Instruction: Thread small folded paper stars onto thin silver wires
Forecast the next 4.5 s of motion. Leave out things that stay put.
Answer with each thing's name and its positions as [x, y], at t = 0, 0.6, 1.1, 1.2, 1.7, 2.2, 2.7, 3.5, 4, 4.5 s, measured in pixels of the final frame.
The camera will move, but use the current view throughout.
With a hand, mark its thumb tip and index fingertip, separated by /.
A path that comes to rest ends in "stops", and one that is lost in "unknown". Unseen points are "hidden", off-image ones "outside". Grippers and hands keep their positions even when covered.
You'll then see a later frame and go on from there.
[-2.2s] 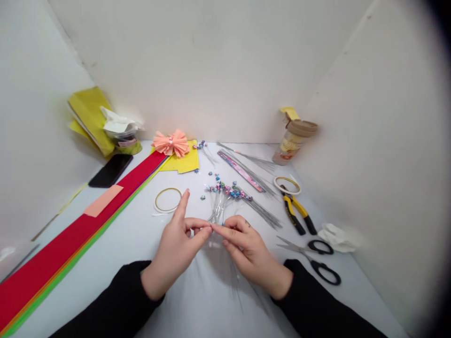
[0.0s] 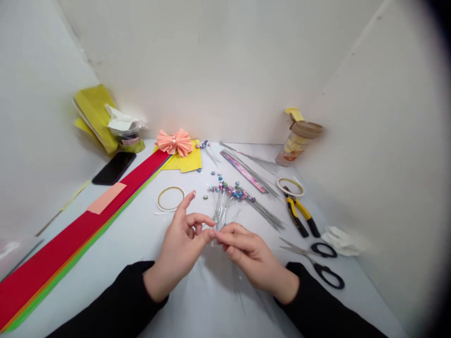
bunch of silver wires with lilac and blue stars: [230, 265] [230, 265] [230, 265] [230, 265] [230, 265] [230, 265] [230, 265] [230, 265] [231, 259] [227, 254]
left hand: [215, 226]/[193, 195] [214, 224]/[190, 194] [215, 226]/[197, 197] [216, 226]/[198, 198] [215, 227]/[197, 200] [205, 224]/[196, 197] [188, 218]/[197, 195] [218, 227]/[205, 202] [211, 227]/[201, 194] [210, 228]/[209, 199]
right hand: [230, 250]/[212, 235] [229, 244]/[213, 224] [231, 243]/[214, 227] [232, 243]/[215, 228] [230, 243]/[213, 227] [239, 225]/[225, 224] [230, 233]/[220, 221] [226, 238]/[225, 218] [227, 229]/[221, 228] [220, 222]/[215, 229]

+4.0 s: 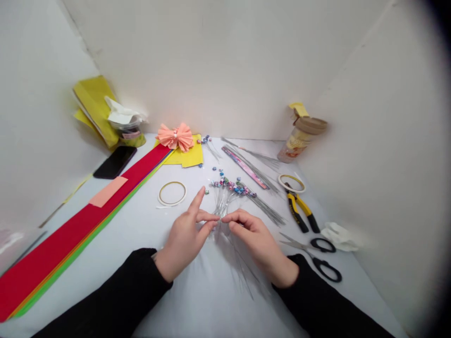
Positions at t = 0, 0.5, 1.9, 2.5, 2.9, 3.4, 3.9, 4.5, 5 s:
bunch of silver wires with lilac and blue stars: [233, 253] [229, 248] [205, 252] [205, 244] [206, 242] [206, 242] [208, 243] [208, 246] [209, 247]
left hand: [212, 222]/[203, 188] [211, 223]/[212, 194] [214, 226]/[197, 189] [220, 221]/[197, 193] [218, 218]/[195, 189] [219, 220]/[197, 189] [220, 221]/[199, 190] stops
right hand: [229, 223]/[222, 222] [221, 216]/[217, 223] [217, 216]/[228, 203] [222, 214]/[230, 205] [231, 208]/[220, 214] [229, 211]/[219, 216] [220, 217]/[220, 217] [219, 219]/[221, 223] [228, 210]/[219, 217]

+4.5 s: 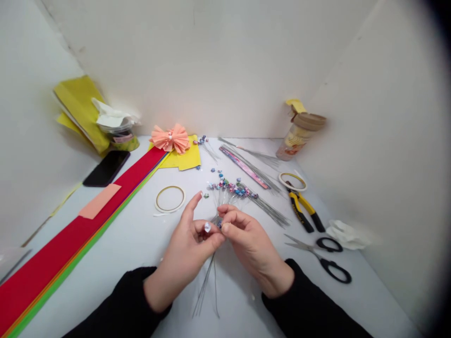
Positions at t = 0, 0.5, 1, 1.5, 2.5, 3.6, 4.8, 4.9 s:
bunch of silver wires with lilac and blue stars: [212, 259] [213, 260] [214, 261] [207, 257] [206, 253] [206, 256] [203, 261] [201, 261]
left hand: [224, 230]/[199, 194] [223, 233]/[200, 196] [226, 235]/[206, 198] [220, 226]/[202, 199] [217, 224]/[198, 198] [214, 232]/[203, 206] [219, 228]/[204, 207] [218, 228]/[203, 207]
right hand: [221, 227]/[224, 231] [231, 217]/[222, 224] [243, 213]/[223, 228] [235, 242]/[224, 223] [250, 208]/[217, 217] [222, 227]/[221, 227] [227, 225]/[224, 224] [230, 223]/[223, 222]

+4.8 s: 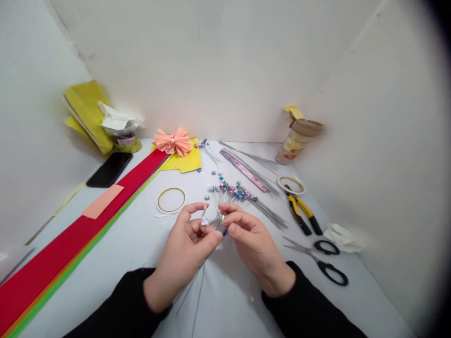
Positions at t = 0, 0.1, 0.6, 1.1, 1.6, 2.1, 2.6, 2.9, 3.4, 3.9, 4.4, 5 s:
bunch of silver wires with lilac and blue stars: [204, 260] [202, 260] [200, 260] [199, 259] [197, 255] [195, 256] [195, 256] [196, 256] [197, 257] [205, 260] stops
left hand: [220, 229]/[206, 209] [219, 228]/[204, 208] [214, 229]/[202, 212] [212, 227]/[200, 211] [210, 221]/[192, 203] [207, 222]/[186, 197] [204, 219]/[190, 200] [206, 222]/[198, 207] [209, 221]/[194, 202] [213, 227]/[200, 204] stops
right hand: [227, 226]/[225, 225] [230, 223]/[224, 223] [232, 225]/[224, 218] [234, 222]/[220, 221] [230, 225]/[216, 222] [223, 239]/[210, 218] [221, 242]/[210, 221] [225, 234]/[212, 225] [230, 226]/[223, 220] [224, 231]/[218, 223] [224, 230]/[221, 231] [225, 231]/[221, 230]

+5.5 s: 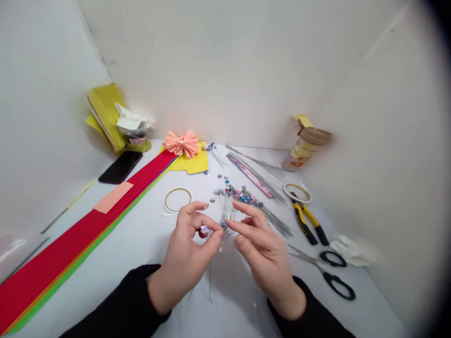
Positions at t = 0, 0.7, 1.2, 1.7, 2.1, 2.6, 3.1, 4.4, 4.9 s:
bunch of silver wires with lilac and blue stars: [210, 258] [213, 259] [217, 257] [215, 250] [215, 254] [216, 251] [218, 254] [215, 255] [206, 256]
left hand: [218, 229]/[205, 209] [225, 228]/[211, 209] [232, 230]/[216, 209] [224, 225]/[211, 212] [226, 230]/[213, 215] [228, 232]/[215, 216] [229, 233]/[215, 218] [227, 232]/[213, 218] [220, 225]/[210, 213]
right hand: [235, 236]/[226, 222] [233, 232]/[238, 216] [230, 227]/[234, 214] [234, 230]/[237, 224] [233, 227]/[238, 223] [234, 227]/[237, 221] [229, 229]/[236, 216] [236, 226]/[239, 217] [220, 199]/[211, 194]

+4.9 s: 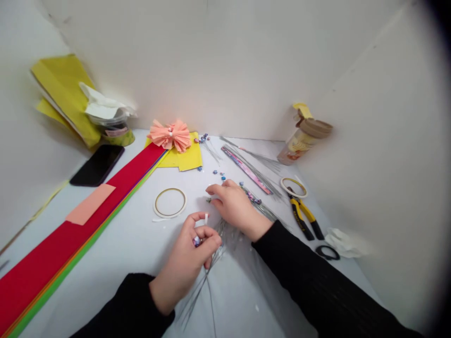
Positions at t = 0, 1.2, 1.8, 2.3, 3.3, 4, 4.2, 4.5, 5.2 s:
green folded paper star: [209, 199] [237, 220] [229, 231] [229, 233] [229, 234] [226, 244] [225, 247] [230, 238] [229, 236]
left hand: [221, 233]/[208, 218] [219, 233]/[209, 219] [225, 239]/[213, 224] [225, 239]/[213, 224] [225, 239]/[213, 224] [226, 244]/[208, 231] [226, 243]/[208, 231] [226, 239]/[211, 223] [225, 238]/[210, 220]
right hand: [217, 200]/[208, 194] [238, 221]/[235, 215] [230, 233]/[227, 225] [229, 234]/[226, 226] [229, 236]/[226, 229] [228, 243]/[220, 239] [227, 245]/[219, 242] [231, 238]/[224, 233] [228, 235]/[225, 232]

